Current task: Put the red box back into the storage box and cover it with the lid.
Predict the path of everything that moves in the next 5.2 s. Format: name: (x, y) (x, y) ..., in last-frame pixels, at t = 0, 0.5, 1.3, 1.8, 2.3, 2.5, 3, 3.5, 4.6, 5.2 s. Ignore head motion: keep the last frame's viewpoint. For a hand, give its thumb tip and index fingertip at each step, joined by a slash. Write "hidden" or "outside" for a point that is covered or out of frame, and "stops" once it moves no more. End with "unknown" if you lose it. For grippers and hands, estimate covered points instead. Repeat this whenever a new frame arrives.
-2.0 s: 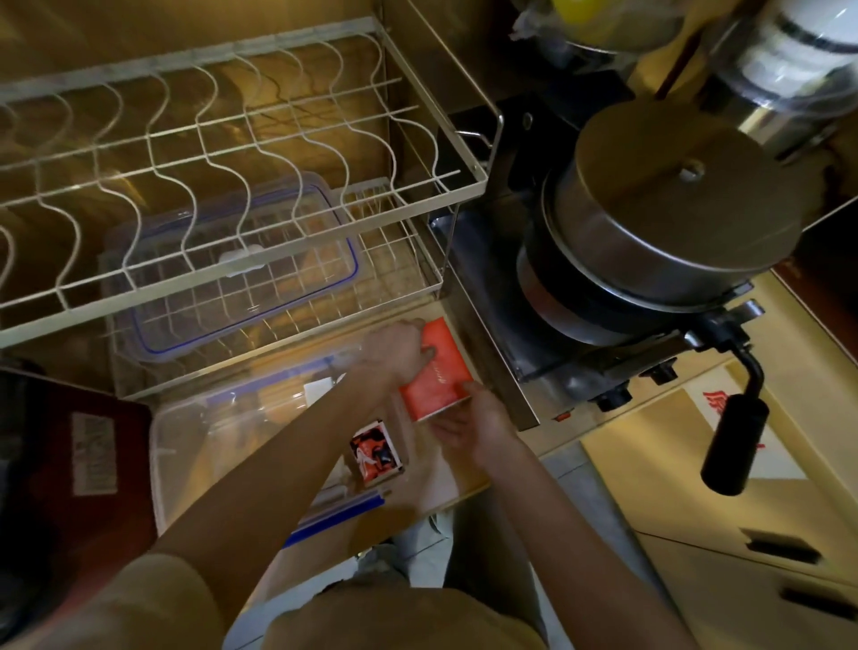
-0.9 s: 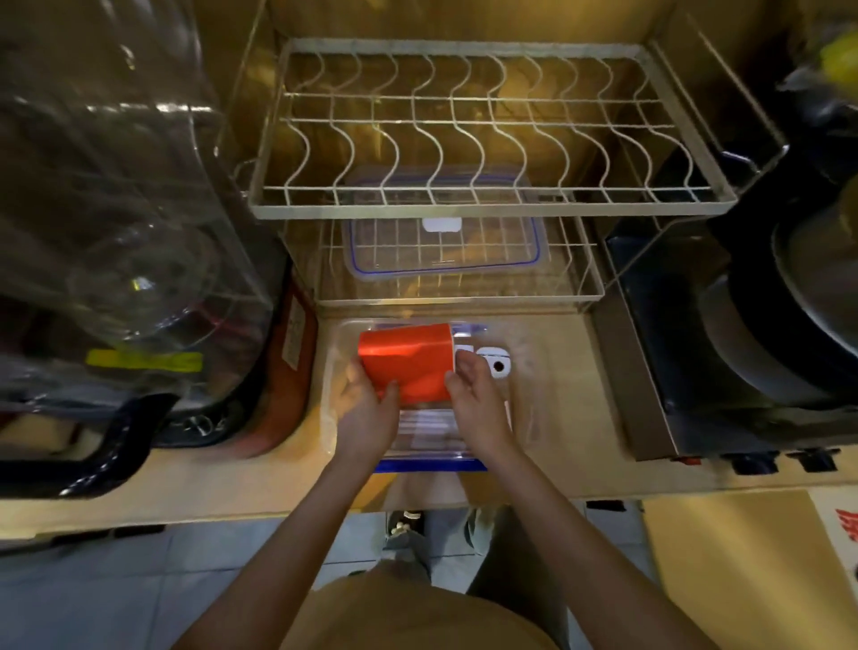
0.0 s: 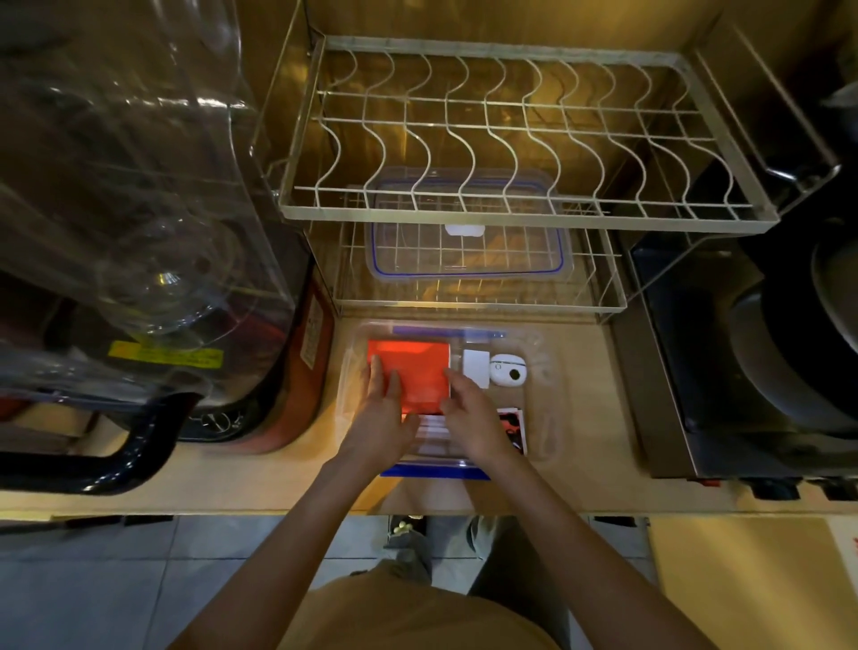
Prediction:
clear lid with blue seal: (466, 228) (466, 228) (466, 228) (470, 226) (495, 313) (480, 369) (504, 411) (488, 385) (460, 384) (463, 389)
left hand: (415, 407)/(392, 358) (428, 408)/(393, 354) (431, 405)/(402, 351) (419, 409)/(409, 360) (393, 373)/(402, 368) (360, 346)/(401, 351) (348, 372)/(396, 358) (399, 368)/(390, 349) (375, 361)/(355, 354) (374, 368)/(354, 361)
right hand: (443, 394)/(437, 365) (450, 400)/(449, 367) (515, 388)/(494, 385) (547, 260)/(546, 273) (589, 362)/(574, 359) (586, 411)/(569, 391) (608, 382)/(609, 363) (626, 351)/(585, 344) (549, 370)/(554, 342) (537, 361)/(553, 325)

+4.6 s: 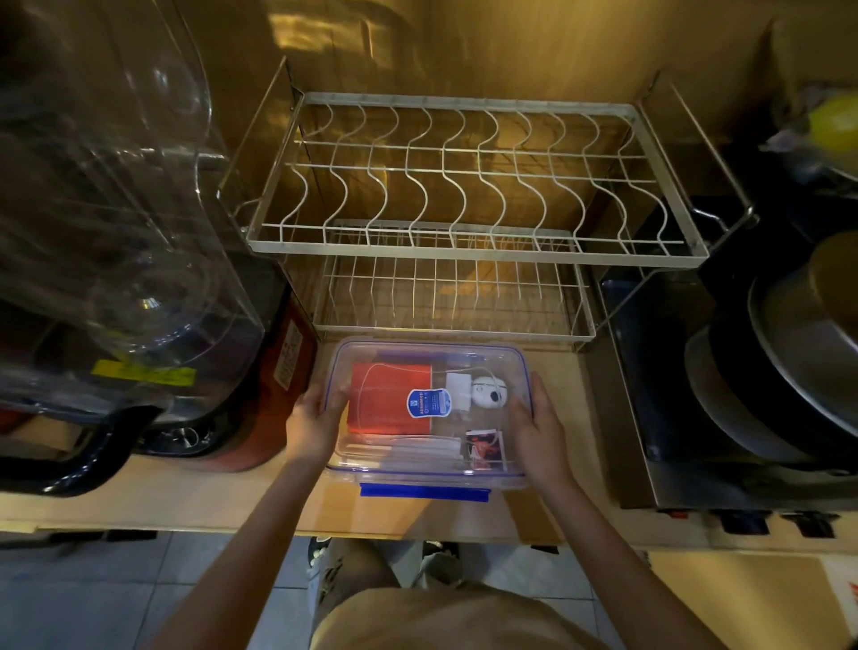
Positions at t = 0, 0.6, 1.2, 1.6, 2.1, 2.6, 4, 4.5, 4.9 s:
red box: (390, 398) (390, 398) (390, 398) (390, 398) (390, 398) (390, 398) (398, 413) (387, 316) (379, 171)
clear lid with blue seal: (428, 407) (431, 412) (434, 413) (435, 422) (437, 417) (438, 415) (440, 415) (480, 309) (458, 152)
clear storage box with blue latches: (428, 422) (428, 422) (433, 426) (433, 433) (437, 428) (438, 426) (438, 429) (475, 357) (456, 213)
left hand: (346, 384)/(331, 377) (345, 390)/(330, 383) (347, 389)/(325, 377) (347, 393)/(325, 376) (348, 396)/(333, 383) (352, 392)/(332, 382) (348, 393)/(331, 384) (274, 265)/(281, 276) (275, 117)/(286, 141)
right hand: (513, 396)/(520, 368) (502, 386)/(520, 352) (402, 354)/(438, 359) (409, 358)/(435, 344) (418, 382)/(429, 346) (438, 522)/(433, 439) (527, 408)/(540, 414) (669, 270)/(629, 288) (623, 104)/(610, 141)

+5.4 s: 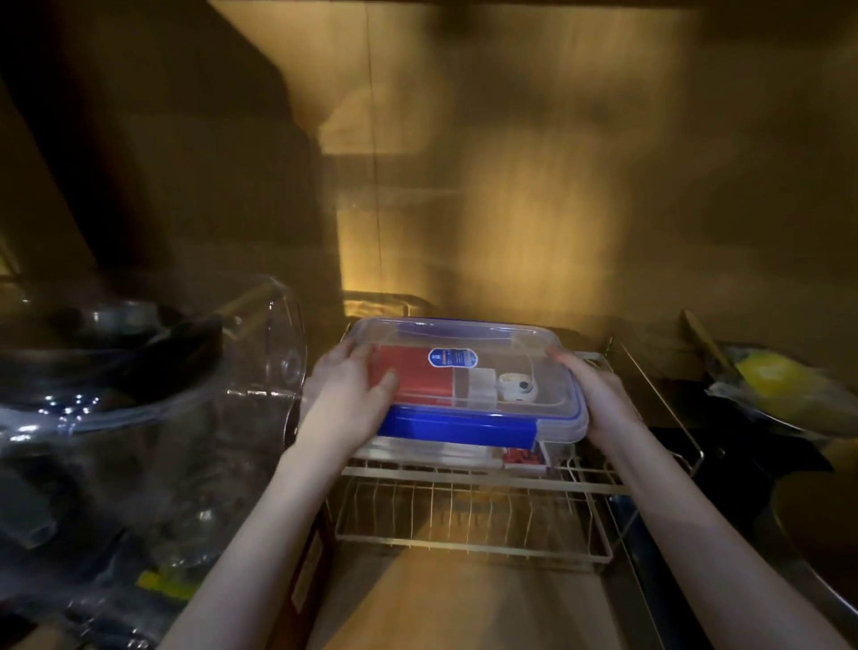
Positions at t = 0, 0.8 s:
red box: (410, 375) (407, 339)
clear lid with blue seal: (453, 367) (441, 330)
clear storage box with blue latches: (453, 401) (441, 358)
left hand: (394, 364)/(376, 334) (437, 367)/(415, 325)
right hand: (543, 351)/(546, 367) (523, 313)/(520, 346)

